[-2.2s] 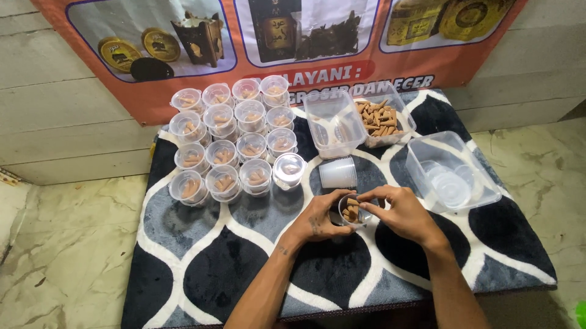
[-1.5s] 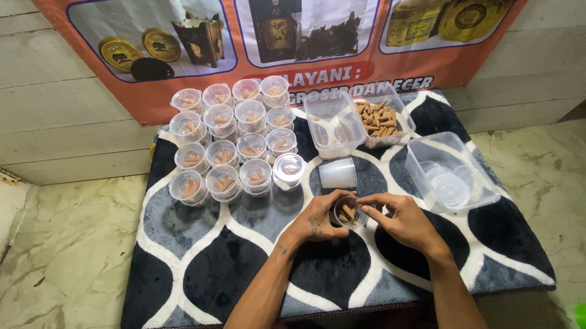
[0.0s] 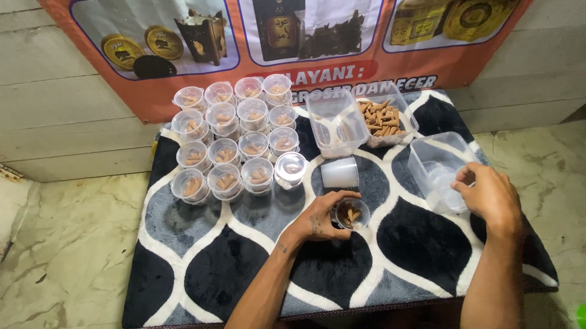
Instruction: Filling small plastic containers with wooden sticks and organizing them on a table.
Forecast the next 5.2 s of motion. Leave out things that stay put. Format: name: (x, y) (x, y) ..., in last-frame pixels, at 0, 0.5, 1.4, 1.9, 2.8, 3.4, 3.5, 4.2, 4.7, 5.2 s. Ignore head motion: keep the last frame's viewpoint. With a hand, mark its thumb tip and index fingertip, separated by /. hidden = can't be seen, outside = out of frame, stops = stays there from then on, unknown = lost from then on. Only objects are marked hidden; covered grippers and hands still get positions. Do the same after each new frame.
round clear plastic lid: hidden (463, 163) (362, 204) (353, 213) (352, 211) (349, 215) (349, 212) (346, 211) (347, 210) (349, 214)
left hand: (353, 236)/(359, 196) (350, 234)/(360, 194) (356, 237)/(357, 196) (359, 240)/(355, 198) (354, 234)/(348, 197) (353, 230)/(346, 198) (358, 231)/(349, 195) (355, 227)/(349, 194) (350, 227)/(351, 196) (345, 211)/(352, 198)
right hand: (455, 186)/(459, 184) (477, 162)/(475, 156) (373, 193)/(369, 191) (366, 207)/(365, 206) (357, 220)/(351, 193) (341, 216)/(339, 188) (344, 211)/(342, 185) (341, 209)/(346, 181) (345, 209)/(348, 185) (351, 207)/(345, 192)

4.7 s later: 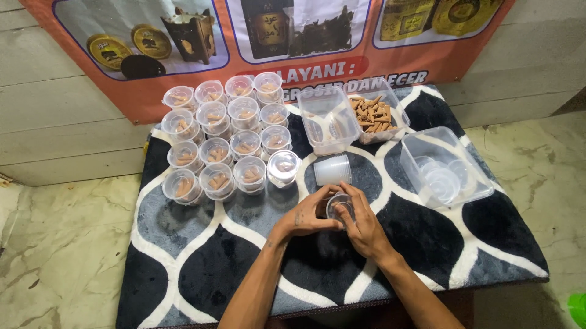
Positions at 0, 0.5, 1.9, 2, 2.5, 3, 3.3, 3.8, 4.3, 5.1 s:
small clear plastic cup: (339, 209) (341, 214) (338, 215) (338, 216) (340, 212) (341, 212) (340, 212) (337, 208) (351, 212) (292, 113)
round clear plastic lid: (340, 207) (342, 212) (339, 214) (339, 214) (340, 211) (341, 210) (340, 210) (337, 205) (350, 205) (291, 108)
left hand: (343, 224)/(344, 194) (338, 209)/(345, 195) (337, 196)/(339, 199) (337, 195)/(339, 198) (340, 212)/(341, 195) (341, 213)/(341, 195) (341, 212)/(341, 196) (336, 193)/(344, 192) (342, 187)/(350, 204) (344, 206)/(343, 219)
right hand: (338, 206)/(340, 182) (344, 204)/(338, 190) (335, 213)/(339, 193) (334, 214)/(339, 194) (347, 203)/(341, 194) (345, 204)/(340, 193) (346, 203)/(342, 193) (324, 228)/(335, 193) (340, 224)/(349, 203) (286, 130)/(296, 111)

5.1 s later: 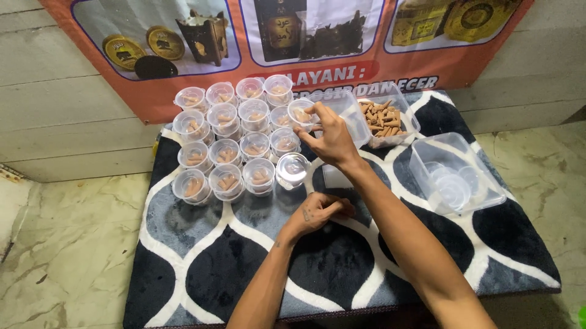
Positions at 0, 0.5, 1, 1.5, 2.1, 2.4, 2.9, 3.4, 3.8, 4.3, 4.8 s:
small clear plastic cup: (303, 115) (286, 107) stops
round clear plastic lid: (302, 111) (286, 103) stops
small clear plastic cup: hidden hidden hidden hidden hidden hidden hidden (360, 172) (361, 170) (373, 159) (347, 186)
left hand: (353, 209)/(351, 222) (353, 206)/(352, 214) (353, 206)/(353, 213) (351, 202)/(340, 213) (352, 203)/(346, 170) (348, 207)/(343, 167) (348, 209)/(343, 167) (346, 207)/(342, 167) (346, 206)/(344, 168) (354, 207)/(344, 167) (355, 203)/(336, 166)
right hand: (296, 131)/(307, 113) (282, 122)/(290, 105) (283, 128)/(289, 102) (355, 135)/(359, 138) (353, 183)/(348, 183) (355, 181)/(348, 183) (352, 182)/(352, 185) (353, 180)/(356, 187) (370, 173)/(362, 172) (387, 170)/(378, 171) (353, 202)/(350, 198)

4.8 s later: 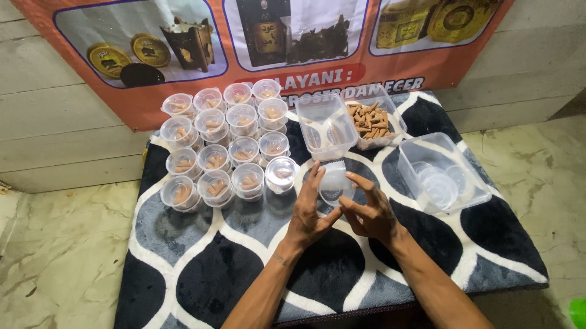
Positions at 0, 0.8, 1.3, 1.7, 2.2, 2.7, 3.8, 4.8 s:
small clear plastic cup: (336, 188) (345, 223) (349, 223) (349, 222) (349, 221) (345, 216) (338, 216) (336, 216)
small brown wooden sticks: hidden hidden hidden hidden (364, 118) (376, 126) (341, 209) (337, 222)
left hand: (344, 205)/(324, 169) (354, 244)/(350, 203) (355, 244)/(359, 204) (353, 243)/(358, 203) (352, 242)/(357, 202) (348, 238)/(354, 194) (338, 236)/(343, 197) (341, 236)/(345, 198)
right hand: (343, 204)/(339, 200) (376, 184)/(367, 179) (372, 127)/(367, 121) (362, 128)/(355, 124) (365, 125)/(358, 123) (379, 134)/(375, 120) (347, 212)/(337, 206) (343, 217)/(336, 215)

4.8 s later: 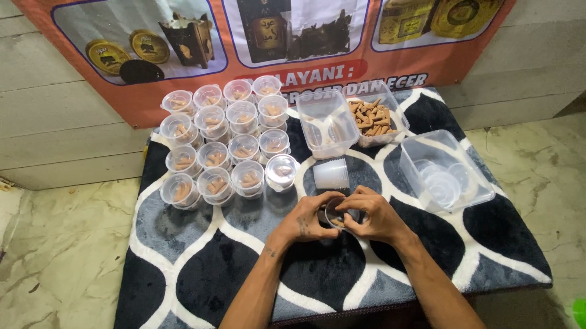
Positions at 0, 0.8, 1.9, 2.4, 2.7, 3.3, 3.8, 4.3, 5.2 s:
small brown wooden sticks: hidden hidden hidden (372, 118) (371, 127) (337, 206) (334, 209) (335, 217) (335, 218)
right hand: (344, 215)/(336, 213) (344, 212)/(336, 211) (368, 128)/(361, 123) (372, 120)/(368, 119) (370, 127)/(369, 124) (343, 213)/(336, 206) (341, 215)/(335, 210) (340, 215)/(334, 211) (352, 190)/(348, 187)

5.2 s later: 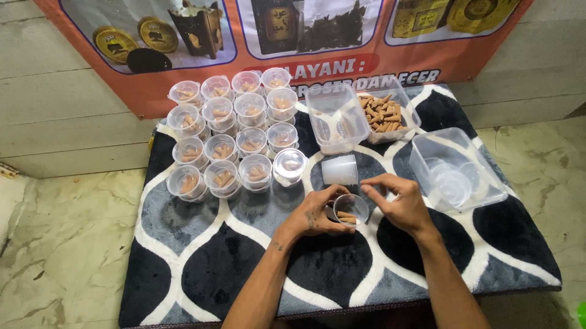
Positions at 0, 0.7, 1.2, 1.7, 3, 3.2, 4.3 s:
small brown wooden sticks: hidden hidden (383, 114) (384, 116) (351, 213) stops
right hand: (363, 187)/(359, 184) (380, 119)/(380, 114) (382, 120)/(377, 117) (386, 122)/(382, 121) (357, 219)/(358, 218) stops

